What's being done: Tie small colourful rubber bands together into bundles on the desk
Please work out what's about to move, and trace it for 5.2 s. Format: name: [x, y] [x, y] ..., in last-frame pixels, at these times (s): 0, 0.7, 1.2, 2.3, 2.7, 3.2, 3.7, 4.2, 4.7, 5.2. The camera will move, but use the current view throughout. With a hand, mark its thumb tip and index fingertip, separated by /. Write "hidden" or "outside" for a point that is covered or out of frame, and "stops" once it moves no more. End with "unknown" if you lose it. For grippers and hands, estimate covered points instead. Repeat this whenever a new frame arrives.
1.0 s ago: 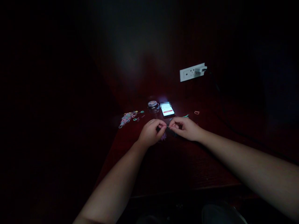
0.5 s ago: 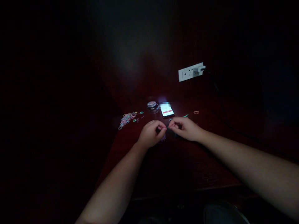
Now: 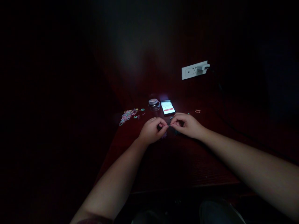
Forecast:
yellow rubber band: [169, 126] [170, 127] [169, 127] [169, 127] [170, 127] [139, 135] [137, 139] [143, 137] hidden hidden
left hand: [167, 127]/[166, 126] [168, 129]/[168, 124] [168, 128]/[167, 128] [167, 128]/[167, 128] [167, 128]/[167, 129] [137, 132]/[137, 134] [135, 138]/[135, 138] [145, 137]/[145, 135] [135, 129]/[137, 128] [140, 123]/[141, 119]
right hand: [172, 126]/[172, 127] [172, 126]/[172, 127] [171, 128]/[171, 129] [172, 126]/[173, 127] [172, 127]/[174, 127] [171, 128]/[172, 126] [173, 122]/[173, 120] [173, 120]/[172, 117] stops

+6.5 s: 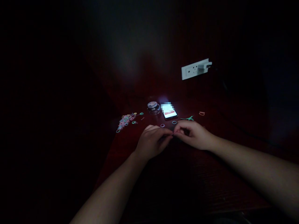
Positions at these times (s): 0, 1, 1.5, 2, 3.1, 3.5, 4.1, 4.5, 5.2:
left hand: [171, 137]/[172, 135] [169, 135]/[170, 133] [169, 136]/[170, 132] [170, 138]/[172, 130] [171, 137]/[173, 133] [170, 136]/[172, 132] [171, 136]/[171, 134] [170, 136]/[170, 134] [170, 136]/[165, 134]

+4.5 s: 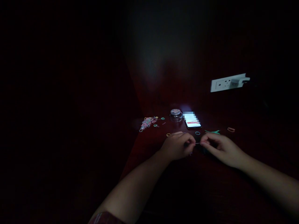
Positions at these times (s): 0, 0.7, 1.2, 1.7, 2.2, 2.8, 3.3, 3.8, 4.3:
purple rubber band: [198, 143] [197, 145] [196, 144] [196, 146] [196, 145] [196, 146] [195, 147] [186, 147] hidden
left hand: [194, 145]/[194, 144] [193, 145]/[189, 142] [192, 146]/[187, 142] [192, 146]/[189, 144] [192, 147]/[189, 144] [193, 147]/[190, 144] [190, 147]/[189, 145] [182, 145]/[184, 147] [161, 129]/[164, 126]

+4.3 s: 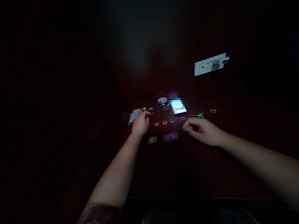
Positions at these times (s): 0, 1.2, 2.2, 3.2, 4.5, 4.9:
pink rubber band: hidden [148, 120] [181, 127] stops
left hand: [149, 119]/[151, 115] [150, 119]/[149, 118] [177, 128]/[178, 125] [176, 126]/[174, 126] [177, 131]/[178, 130] [175, 129]/[176, 128]

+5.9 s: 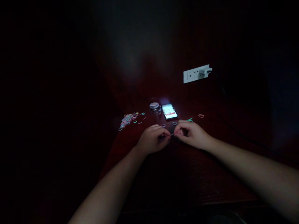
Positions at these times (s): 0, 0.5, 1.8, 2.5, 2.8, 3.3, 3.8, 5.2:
pink rubber band: [172, 135] [172, 134] [202, 132] hidden hidden hidden hidden hidden
left hand: [169, 138]/[170, 137] [168, 137]/[169, 136] [166, 135]/[167, 135] [166, 135]/[166, 136] [152, 126]/[152, 125] [137, 126]/[139, 123] [138, 127]/[140, 124] [145, 123]/[145, 123]
right hand: [175, 134]/[176, 135] [175, 135]/[177, 136] [206, 135]/[205, 131] [194, 130]/[195, 128] [194, 120]/[197, 122] [190, 123]/[195, 127] [189, 121]/[194, 125] [188, 120]/[193, 122]

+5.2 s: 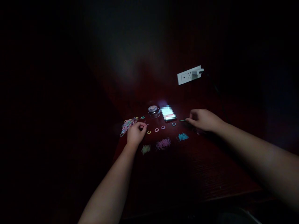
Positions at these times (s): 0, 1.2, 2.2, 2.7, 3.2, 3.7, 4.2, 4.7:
light purple rubber band: [148, 125] [163, 129] [165, 131] [165, 135] [164, 136] hidden hidden hidden
left hand: [146, 126]/[145, 126] [161, 131]/[161, 128] [162, 133]/[163, 128] [160, 135]/[164, 129] [160, 137]/[164, 130] [165, 152]/[165, 140] [164, 149]/[164, 142] [163, 148]/[164, 142]
right hand: [186, 120]/[191, 120] [167, 130]/[167, 131] [169, 134]/[168, 136] [169, 136]/[170, 138] [169, 137]/[170, 139] [170, 139]/[171, 141] [170, 141]/[169, 142] [169, 142]/[166, 139]

